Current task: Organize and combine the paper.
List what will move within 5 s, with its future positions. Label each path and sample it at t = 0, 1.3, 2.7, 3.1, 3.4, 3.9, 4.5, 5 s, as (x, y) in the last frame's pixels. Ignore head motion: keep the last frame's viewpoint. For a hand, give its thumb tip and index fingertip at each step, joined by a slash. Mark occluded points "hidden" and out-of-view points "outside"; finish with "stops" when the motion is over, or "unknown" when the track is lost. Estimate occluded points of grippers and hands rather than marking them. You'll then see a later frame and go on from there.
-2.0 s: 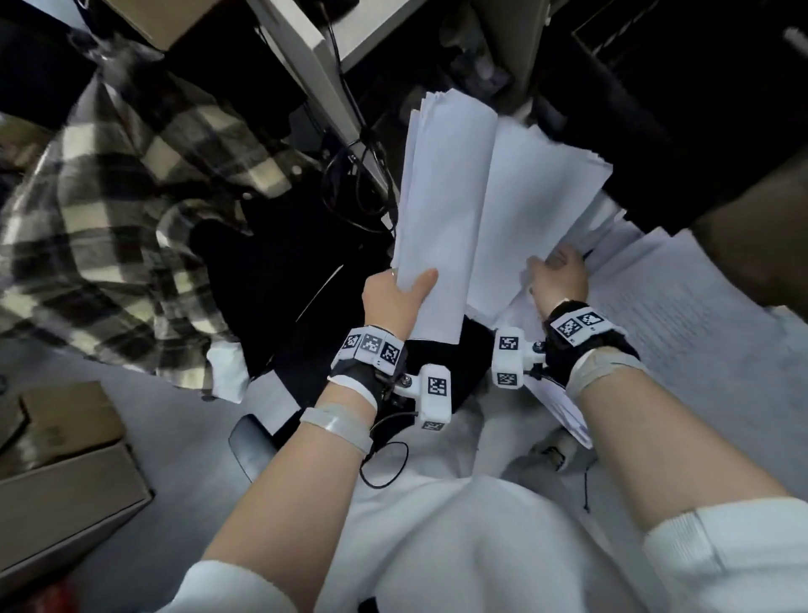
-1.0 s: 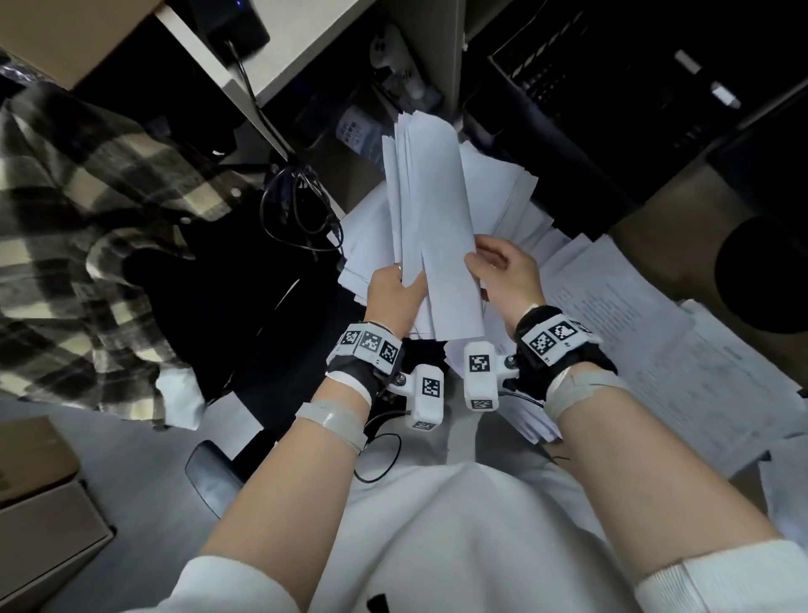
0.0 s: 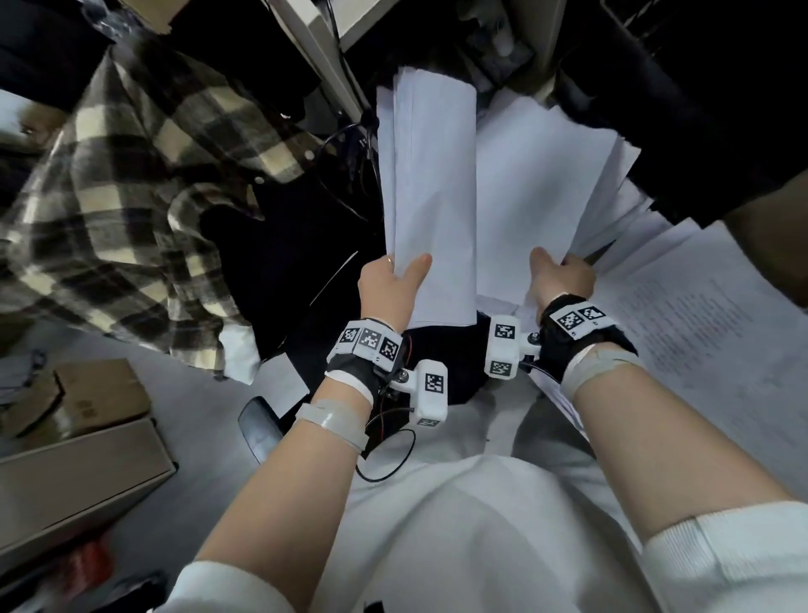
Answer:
bundle of white paper sheets: (429, 200) (465, 222) (568, 256) (553, 317) (532, 331) (528, 314) (450, 222) (428, 188)
blank white sheet: (533, 202) (508, 207) (508, 207) (508, 207) (508, 207) (508, 207) hidden hidden
blank white sheet: hidden hidden (610, 316) (599, 320) (573, 308) (593, 308) (564, 217) (542, 185)
left hand: (424, 258)/(422, 258) (455, 263)/(447, 275) (543, 313)/(548, 316) (538, 369)/(541, 373) (516, 376)/(519, 368) (519, 360)/(513, 374) (447, 280)/(444, 279) (419, 254)/(417, 257)
right hand: (538, 254)/(548, 271) (525, 247)/(516, 227) (661, 324)/(644, 328) (660, 388)/(646, 404) (599, 382)/(617, 400) (609, 359)/(619, 380) (616, 295)/(605, 302) (553, 231)/(561, 237)

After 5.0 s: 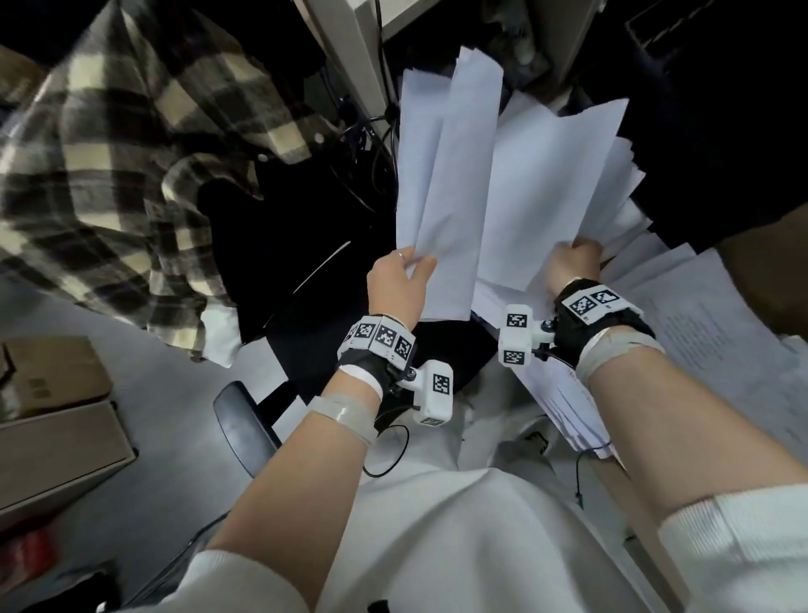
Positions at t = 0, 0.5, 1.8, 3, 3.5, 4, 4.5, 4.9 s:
bundle of white paper sheets: (444, 190) (566, 218) (599, 303) (787, 380) outside (730, 361) (515, 224) (475, 207)
blank white sheet: (545, 196) (475, 194) (475, 194) (475, 194) (475, 194) (475, 194) hidden hidden
printed text sheet: hidden hidden (651, 351) (684, 322) stops
blank white sheet: hidden hidden hidden hidden outside outside (617, 291) (585, 228)
left hand: (430, 256)/(427, 258) (541, 260)/(526, 281) (576, 348)/(572, 364) (738, 397)/(712, 436) (785, 449)/(761, 469) (666, 398)/(663, 423) (503, 284)/(488, 306) (476, 258)/(460, 262)
right hand: (560, 244)/(565, 249) (583, 270)/(577, 278) (705, 441)/(706, 454) (796, 448)/(783, 433) outside (798, 477)/(777, 476) (639, 342)/(623, 340) (577, 288)/(572, 291)

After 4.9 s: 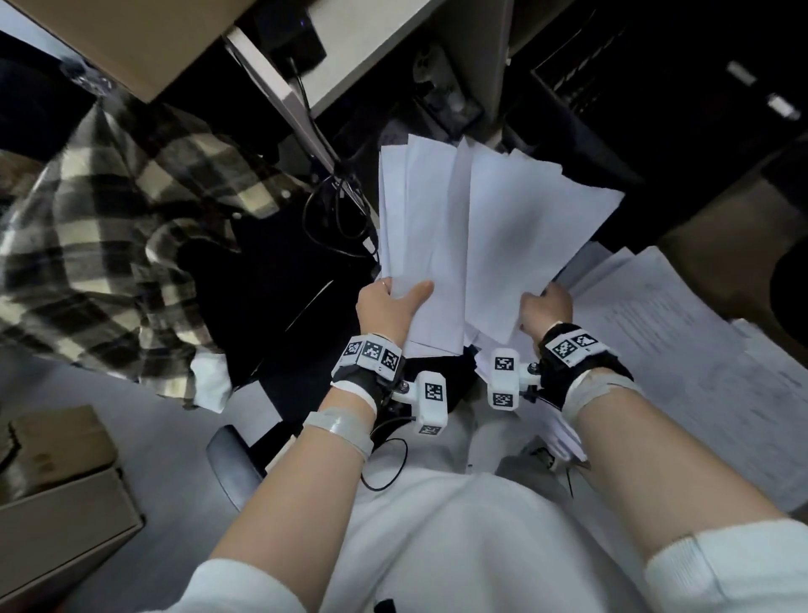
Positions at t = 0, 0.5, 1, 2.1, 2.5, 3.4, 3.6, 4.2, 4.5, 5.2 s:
bundle of white paper sheets: (423, 240) (425, 242) (435, 252) (579, 321) (584, 325) (653, 332) (660, 349) (633, 334) (634, 327) (586, 317)
blank white sheet: (524, 246) (508, 231) (464, 242) stops
printed text sheet: hidden hidden (497, 265) (627, 341) (623, 329) (649, 296) stops
left hand: (430, 284)/(418, 290) (428, 285)/(415, 291) (429, 287)/(404, 309) (564, 352)/(536, 358) (567, 360)/(555, 364) (629, 364)/(615, 381) (627, 361)/(618, 394) (632, 344)/(627, 369) (630, 334)/(621, 355) (583, 360)/(567, 381)
right hand: (530, 300)/(526, 304) (510, 281)/(525, 277) (496, 293)/(494, 296) (632, 404)/(671, 409) (637, 383)/(660, 380) (680, 384)/(667, 372) (699, 375)/(674, 371) (643, 393)/(661, 341) (683, 362)/(679, 330) (670, 375)/(650, 367)

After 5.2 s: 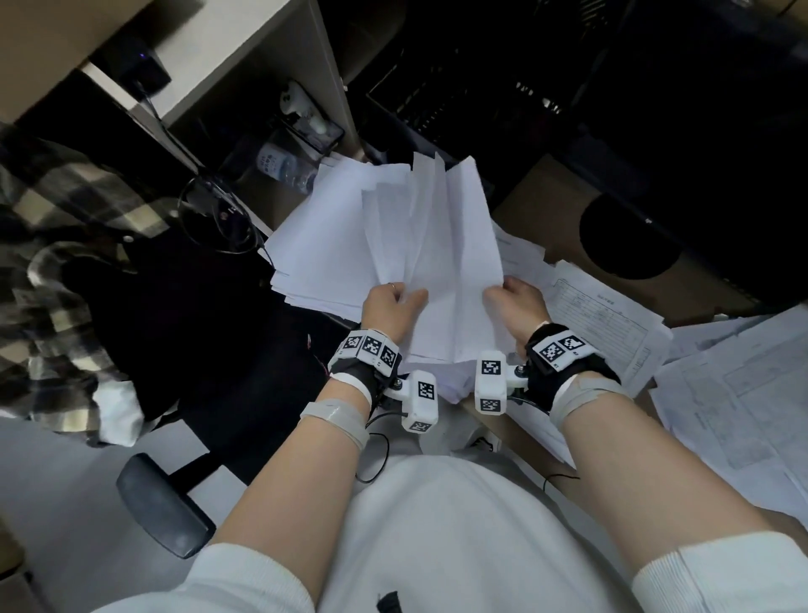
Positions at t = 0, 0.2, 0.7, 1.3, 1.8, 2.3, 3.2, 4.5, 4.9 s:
bundle of white paper sheets: (419, 259) (396, 253) (290, 240) (361, 230) (434, 263) (399, 267) (362, 236) (332, 230) (332, 230)
blank white sheet: (477, 253) (458, 265) (369, 234) (312, 239) (312, 239) (312, 239) hidden hidden hidden
neat stack of printed forms: (603, 326) (603, 326) (603, 326) (603, 326) (603, 326) (603, 326) (603, 326) (603, 326) (569, 354)
left hand: (424, 294)/(411, 311) (392, 291)/(373, 307) (286, 262)/(271, 283) (365, 262)/(347, 276) (401, 279)/(407, 295) (366, 276)/(385, 280) (302, 292)/(301, 305) (578, 322)/(577, 321) (535, 338)/(522, 331)
right hand: (490, 294)/(479, 293) (473, 304)/(473, 313) (389, 265)/(391, 267) (367, 222)/(399, 232) (473, 282)/(466, 287) (457, 301)/(457, 312) (376, 256)/(394, 247) (620, 361)/(618, 355) (590, 383)/(597, 402)

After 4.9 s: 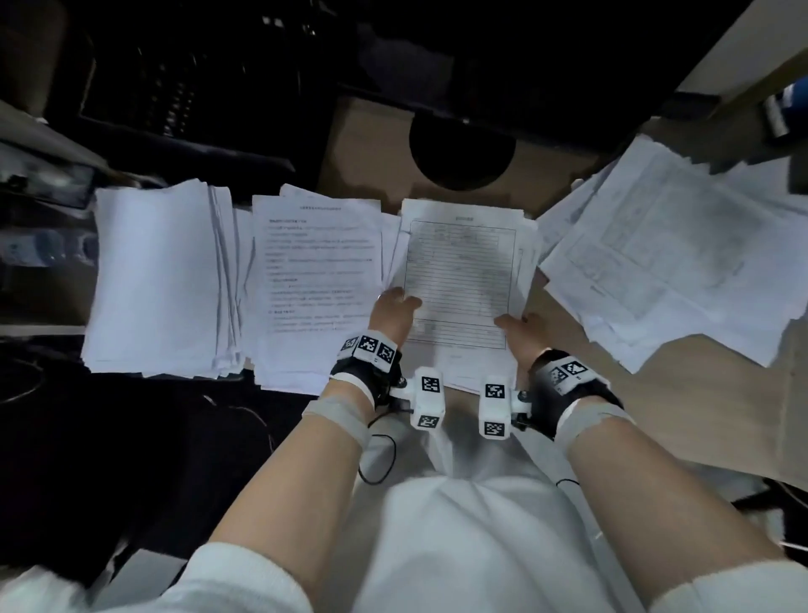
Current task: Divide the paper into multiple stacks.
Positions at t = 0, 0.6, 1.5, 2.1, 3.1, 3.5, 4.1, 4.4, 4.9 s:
loose pile of printed forms: (675, 253) (675, 253) (693, 243) (681, 236) (657, 261) (659, 256) (642, 269) (638, 276) (631, 278)
left hand: (415, 300)/(404, 294) (546, 234)/(514, 229) (667, 306)/(651, 310) (628, 270)/(616, 270) (624, 294)/(602, 296) (669, 281)/(646, 281) (625, 271)/(629, 280) (619, 255)/(617, 260) (638, 285)/(615, 253)
right hand: (488, 313)/(506, 322) (610, 279)/(623, 273) (736, 278)/(734, 313) (744, 271)/(744, 291) (736, 268)/(767, 267) (750, 278)/(731, 279) (718, 257)/(722, 273) (724, 262)/(723, 278) (690, 298)/(704, 301)

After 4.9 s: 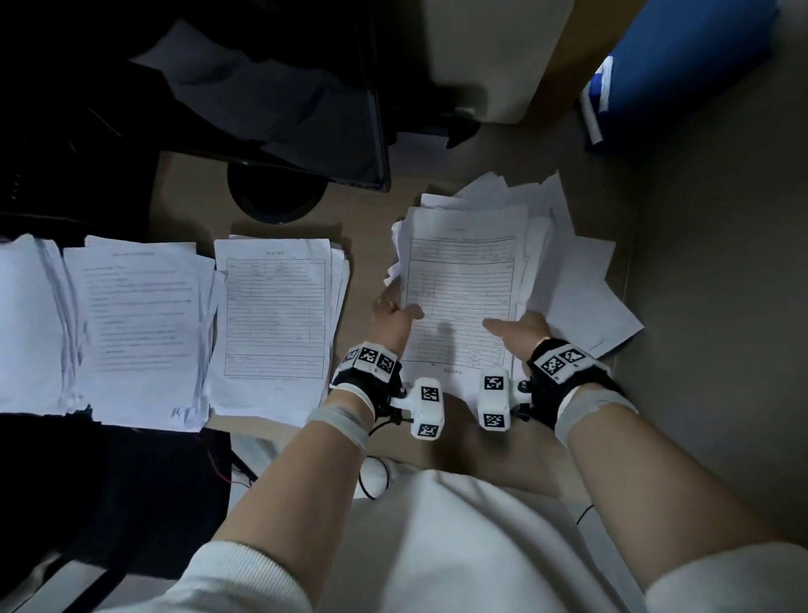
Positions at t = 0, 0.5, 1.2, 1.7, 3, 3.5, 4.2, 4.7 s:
loose pile of printed forms: (470, 297) (530, 308) (510, 304) (479, 302) (460, 299) (510, 304) (491, 335) (505, 322)
left hand: (419, 316)/(410, 282) (482, 299)/(457, 273) (460, 324)/(455, 329) (471, 334)/(453, 329) (440, 305)/(424, 318) (421, 305)/(425, 296) (432, 331)/(427, 314) (466, 330)/(449, 314)
right hand: (490, 323)/(521, 322) (533, 374)/(553, 389) (557, 352)/(582, 341) (501, 342)/(508, 320) (489, 307)/(503, 298) (548, 343)/(558, 343) (534, 383)/(547, 360) (530, 345)/(574, 362)

